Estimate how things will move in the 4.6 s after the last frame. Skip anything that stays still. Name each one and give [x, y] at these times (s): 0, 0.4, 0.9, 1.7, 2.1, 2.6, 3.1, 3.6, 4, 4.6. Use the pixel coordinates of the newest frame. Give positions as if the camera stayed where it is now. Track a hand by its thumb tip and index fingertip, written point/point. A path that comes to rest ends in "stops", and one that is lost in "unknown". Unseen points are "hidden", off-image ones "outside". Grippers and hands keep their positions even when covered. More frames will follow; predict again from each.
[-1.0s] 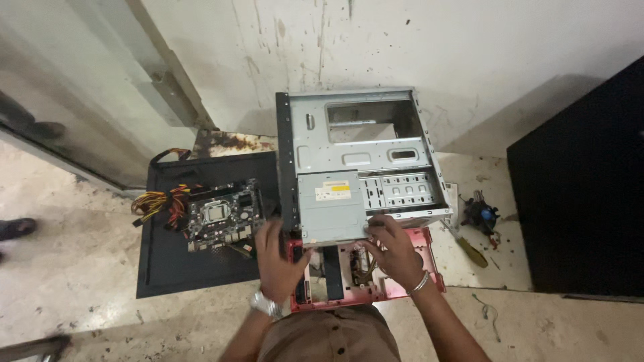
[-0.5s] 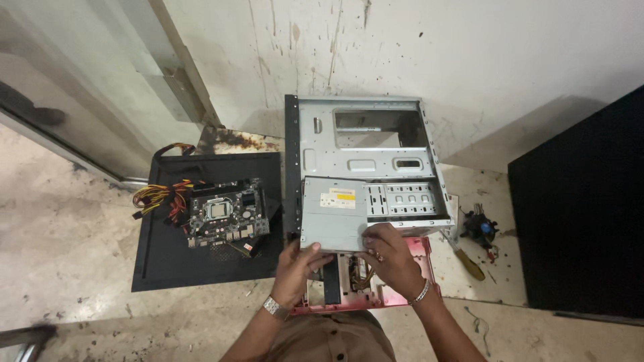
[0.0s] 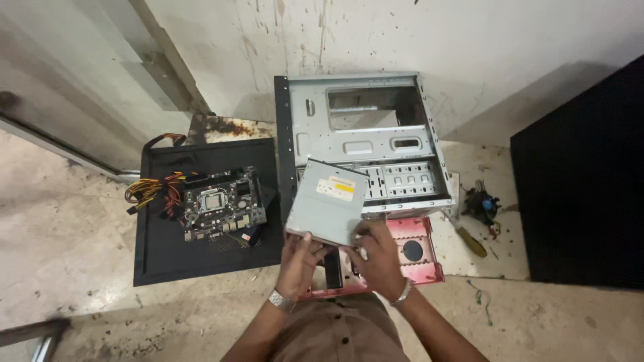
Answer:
grey optical drive with yellow label: [328, 202] [321, 215] [322, 216] [317, 215] [325, 199] [324, 183] stops
left hand: [309, 235]/[309, 221] [290, 231]/[300, 222] [286, 230]/[294, 214] [295, 226]/[294, 214] [323, 236]/[311, 213] [315, 225]/[298, 200] [310, 223]/[295, 197] [295, 215]/[295, 180] [298, 184]/[311, 166] [290, 181]/[306, 166]
right hand: [341, 245]/[354, 241] [382, 229]/[381, 222] [381, 224]/[380, 214] [365, 229]/[369, 207] [349, 228]/[363, 187] [333, 218]/[334, 190] [350, 187]/[354, 161] [323, 217]/[325, 199] [312, 210]/[311, 196] [311, 214]/[313, 206]

